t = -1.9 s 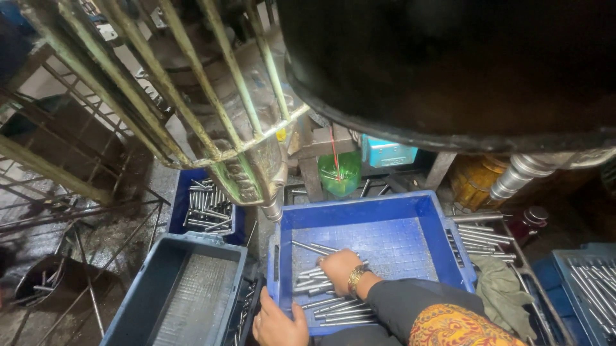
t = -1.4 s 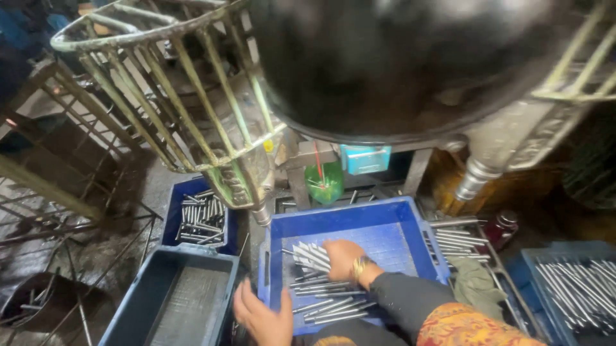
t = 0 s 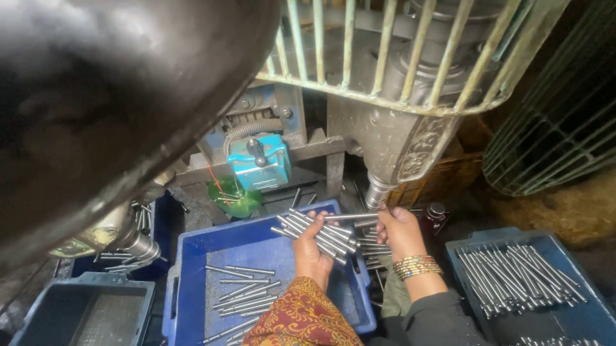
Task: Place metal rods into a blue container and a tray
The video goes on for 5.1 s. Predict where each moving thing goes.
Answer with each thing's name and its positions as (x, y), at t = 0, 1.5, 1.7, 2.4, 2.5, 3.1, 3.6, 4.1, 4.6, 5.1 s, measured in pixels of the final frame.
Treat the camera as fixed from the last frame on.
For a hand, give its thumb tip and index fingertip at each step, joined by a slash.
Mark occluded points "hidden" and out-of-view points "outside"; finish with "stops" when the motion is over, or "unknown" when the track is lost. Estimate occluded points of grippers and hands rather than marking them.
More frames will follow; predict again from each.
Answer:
bunch of steel rods: (361, 216) (365, 217) (364, 217) (407, 221) (373, 229) (388, 238) stops
left hand: (325, 217)/(315, 213) (329, 219)/(317, 216) (329, 219)/(317, 216) (336, 223)/(322, 217) (338, 222)/(324, 215) (327, 216)/(316, 213) stops
right hand: (380, 207)/(378, 215) (384, 209)/(386, 213) (383, 209)/(386, 213) (409, 203)/(401, 206) (359, 230)/(360, 227) (378, 209)/(378, 217) stops

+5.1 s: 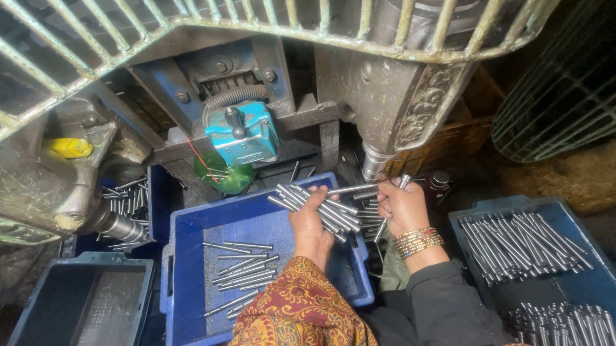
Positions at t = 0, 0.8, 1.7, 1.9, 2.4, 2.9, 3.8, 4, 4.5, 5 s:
bunch of steel rods: (390, 209) (406, 190) (392, 202) (391, 201) (384, 216) (392, 205) (397, 204) (398, 204) (395, 205) (397, 209)
left hand: (327, 189)/(316, 190) (331, 192)/(317, 185) (322, 188)/(310, 188) (323, 187)/(310, 189) (320, 183)/(311, 186) (328, 187)/(314, 191) (332, 188)/(320, 189) (334, 188)/(322, 189) (333, 188)/(318, 187) (337, 192)/(323, 177)
right hand: (379, 177)/(381, 187) (397, 168)/(398, 175) (374, 180)/(381, 185) (375, 179)/(381, 183) (358, 201)/(363, 201) (377, 176)/(382, 186) (376, 183)/(384, 183) (380, 182)/(387, 184) (380, 182)/(386, 181) (367, 196)/(372, 194)

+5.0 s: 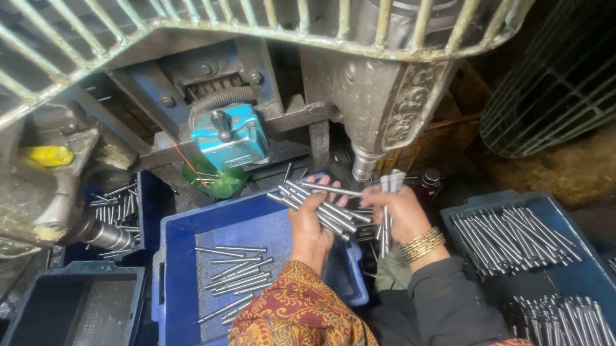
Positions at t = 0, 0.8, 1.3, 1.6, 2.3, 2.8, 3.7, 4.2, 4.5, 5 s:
bunch of steel rods: (389, 210) (388, 204) (387, 205) (403, 187) (388, 204) (388, 203) (418, 193) (393, 212) (390, 204) (382, 221)
left hand: (328, 194)/(314, 179) (318, 185)/(318, 192) (318, 186)/(316, 191) (323, 196)/(312, 186) (326, 186)/(319, 187) (326, 187)/(320, 191) (323, 192)/(312, 189) (330, 192)/(315, 189) (333, 194)/(316, 188) (318, 207)/(299, 196)
right hand: (358, 197)/(363, 195) (369, 179)/(373, 184) (369, 180)/(373, 180) (414, 160)/(413, 169) (369, 184)/(372, 182) (369, 184)/(372, 180) (410, 165)/(408, 175) (369, 190)/(375, 192) (375, 179)/(376, 180) (361, 203)/(358, 199)

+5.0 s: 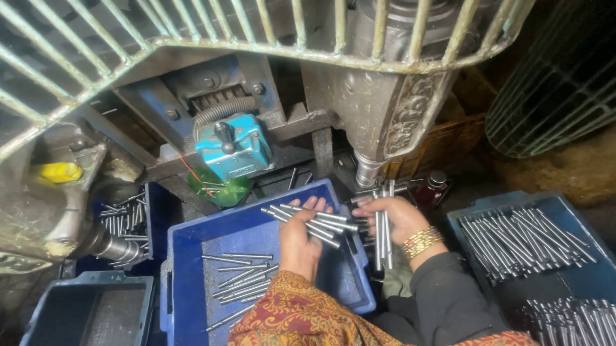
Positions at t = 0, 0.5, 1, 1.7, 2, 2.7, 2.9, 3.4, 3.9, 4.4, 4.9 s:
bunch of steel rods: (310, 222) (323, 218) (312, 219) (310, 223) (310, 222) (314, 218) (312, 211) (310, 217) (311, 216) (330, 230) (308, 216)
bunch of steel rods: (383, 225) (385, 226) (387, 214) (386, 214) (387, 213) (404, 196) (386, 228) (385, 214) (385, 213) (380, 211) (377, 220)
left hand: (319, 213)/(301, 202) (332, 200)/(318, 192) (316, 196)/(314, 198) (314, 192)/(312, 204) (314, 194)/(312, 205) (313, 197)/(313, 201) (317, 196)/(309, 192) (325, 199)/(318, 195) (327, 201)/(318, 195) (339, 210)/(345, 208) (327, 201)/(309, 182)
right hand: (362, 208)/(359, 204) (360, 213)/(362, 208) (370, 195)/(377, 192) (369, 195)/(378, 192) (370, 196)/(379, 192) (398, 171)/(398, 176) (366, 205)/(368, 203) (369, 198)/(377, 196) (372, 197)/(377, 196) (378, 187)/(377, 191) (365, 198)/(365, 200)

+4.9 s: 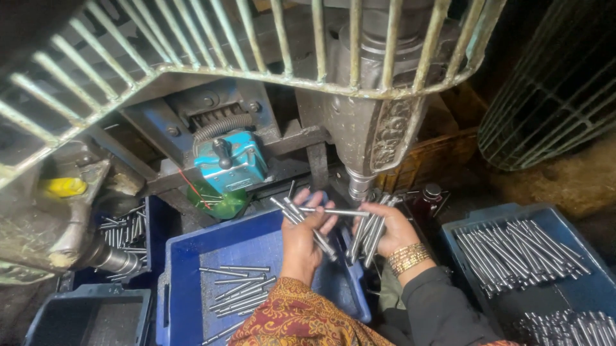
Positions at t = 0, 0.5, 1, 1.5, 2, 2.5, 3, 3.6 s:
left hand: (322, 210)/(304, 192) (324, 208)/(320, 202) (327, 212)/(308, 207) (324, 210)/(316, 205) (321, 211)/(311, 199) (324, 209)/(315, 201) (324, 212)/(313, 204) (332, 218)/(332, 210)
right hand: (360, 207)/(360, 209) (365, 204)/(371, 201) (365, 204)/(370, 200) (366, 202)/(372, 201) (352, 224)/(355, 217) (364, 205)/(369, 202) stops

